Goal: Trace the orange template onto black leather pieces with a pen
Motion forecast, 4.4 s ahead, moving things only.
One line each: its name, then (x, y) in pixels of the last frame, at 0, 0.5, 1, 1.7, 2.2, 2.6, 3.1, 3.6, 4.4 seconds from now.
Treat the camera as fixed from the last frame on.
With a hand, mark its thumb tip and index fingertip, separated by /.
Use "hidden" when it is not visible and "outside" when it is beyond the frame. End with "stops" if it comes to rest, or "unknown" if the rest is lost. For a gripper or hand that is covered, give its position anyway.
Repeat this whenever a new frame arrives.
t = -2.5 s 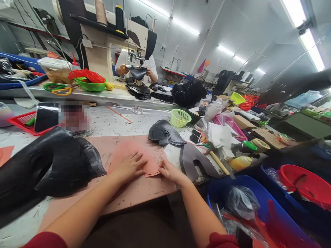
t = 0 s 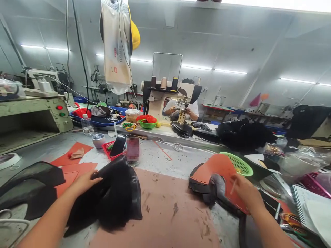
orange U-shaped template: (220, 167) (235, 171) (266, 179) (174, 192) (175, 198) (175, 197) (175, 199) (176, 195) (172, 192)
white marking pen: (234, 186) (259, 214) outside (212, 246) outside outside outside outside hidden
black leather piece: (207, 187) (214, 179) stops
black leather piece: (114, 180) (109, 176) (171, 199) (174, 208) hidden hidden hidden hidden hidden
left hand: (99, 176)/(97, 173) (97, 181)/(95, 175) (159, 203)/(161, 185) (155, 229)/(161, 213) (157, 236)/(162, 217) (158, 237)/(163, 219) (157, 236)/(163, 219) (175, 219)/(175, 212) (187, 228)/(191, 216)

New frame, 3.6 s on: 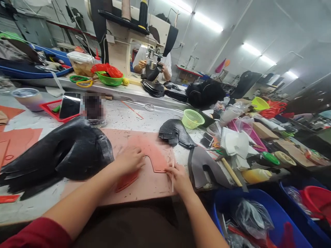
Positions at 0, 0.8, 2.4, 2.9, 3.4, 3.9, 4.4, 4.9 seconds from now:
orange U-shaped template: (143, 147) (140, 146) (191, 125) (221, 133) (213, 125) (139, 148) (141, 152) (139, 153)
white marking pen: (173, 176) hidden (204, 148) (237, 168) (231, 167) (157, 161) (171, 176) (171, 177)
black leather piece: (70, 139) (70, 139) hidden (56, 137) (136, 152) (121, 192) stops
left hand: (143, 163)/(143, 158) (153, 166)/(156, 158) unknown
right hand: (168, 172)/(165, 171) (166, 165)/(165, 169) (198, 139)/(198, 140) (228, 163)/(226, 159) (220, 158)/(219, 157) (152, 157)/(152, 157) (165, 167)/(164, 166) (129, 180)/(128, 185)

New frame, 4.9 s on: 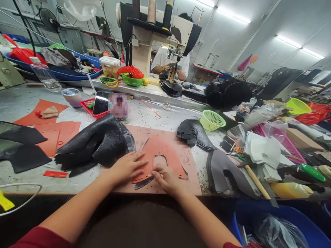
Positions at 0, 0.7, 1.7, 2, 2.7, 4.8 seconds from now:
orange U-shaped template: (159, 147) (159, 147) (160, 144) (158, 144) (176, 114) (158, 142)
white marking pen: (190, 175) (189, 177) hidden hidden hidden (184, 169)
black leather piece: (101, 132) (101, 132) (101, 132) (101, 132) (101, 132) (144, 176)
left hand: (142, 170)/(147, 162) (149, 162)/(148, 162) (169, 167)/(172, 160) (169, 167)/(171, 159) (146, 147)/(146, 139) (143, 162)/(147, 154)
right hand: (152, 171)/(150, 176) (182, 173)/(179, 173) (177, 167)/(173, 172) (192, 163)/(187, 165) (197, 128)/(198, 128) (175, 171)/(177, 166)

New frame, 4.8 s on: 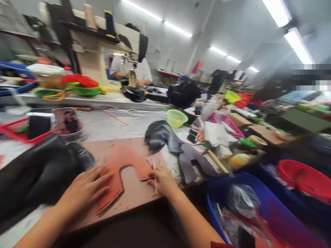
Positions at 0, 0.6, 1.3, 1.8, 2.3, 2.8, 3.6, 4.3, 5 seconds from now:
orange U-shaped template: (123, 157) (124, 163) (124, 164) (123, 164) (123, 161) (123, 160) (123, 159) (119, 156) (157, 132)
black leather piece: (115, 201) hidden hidden hidden hidden hidden hidden (144, 181) (152, 152)
left hand: (107, 186)/(111, 175) (109, 193)/(114, 180) (109, 196)/(114, 182) (111, 192)/(112, 184) (141, 180)/(143, 168) (141, 180)/(142, 168) (138, 178)/(142, 169) (136, 173)/(135, 162) (133, 156)/(134, 153)
right hand: (146, 183)/(147, 177) (148, 184)/(148, 182) (109, 207)/(108, 211) (151, 171)/(147, 173) (153, 180)/(150, 180) (155, 170)/(152, 174) (147, 166)/(151, 174) (132, 161)/(134, 158) (164, 135)/(168, 132)

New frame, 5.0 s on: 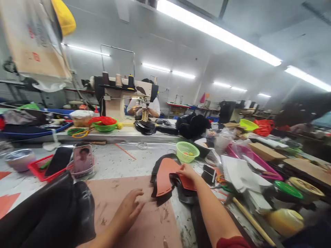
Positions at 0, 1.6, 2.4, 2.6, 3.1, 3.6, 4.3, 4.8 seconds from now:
orange U-shaped template: (170, 168) hidden hidden hidden (127, 204) (130, 208) (130, 208) (130, 205)
white marking pen: hidden hidden hidden hidden (149, 213) outside outside outside
black leather piece: (163, 197) (167, 177) stops
black leather piece: (49, 203) hidden (100, 203) (120, 211) outside hidden hidden hidden

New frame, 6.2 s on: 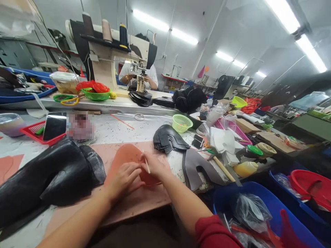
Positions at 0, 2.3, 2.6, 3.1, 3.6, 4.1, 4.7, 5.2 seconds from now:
orange U-shaped template: (127, 156) (187, 129) (132, 151) (134, 162) (134, 163) (133, 163) (134, 164) (136, 160)
white marking pen: (147, 165) (211, 175) (157, 155) (154, 164) (154, 167) hidden hidden (169, 184)
black leather piece: (54, 164) (126, 168) (142, 182) stops
left hand: (141, 179)/(141, 173) (119, 168)/(121, 154) (101, 163)/(106, 156) (121, 195)/(126, 182) (122, 197)/(126, 184) (121, 199)/(126, 184) (122, 199)/(127, 185) (139, 178)/(139, 174)
right hand: (142, 163)/(143, 161) (195, 152)/(196, 150) (150, 153)/(150, 151) (149, 165)/(147, 164) (151, 166)/(147, 164) (115, 216)/(112, 222) (127, 198)/(125, 205) (163, 182)/(159, 181)

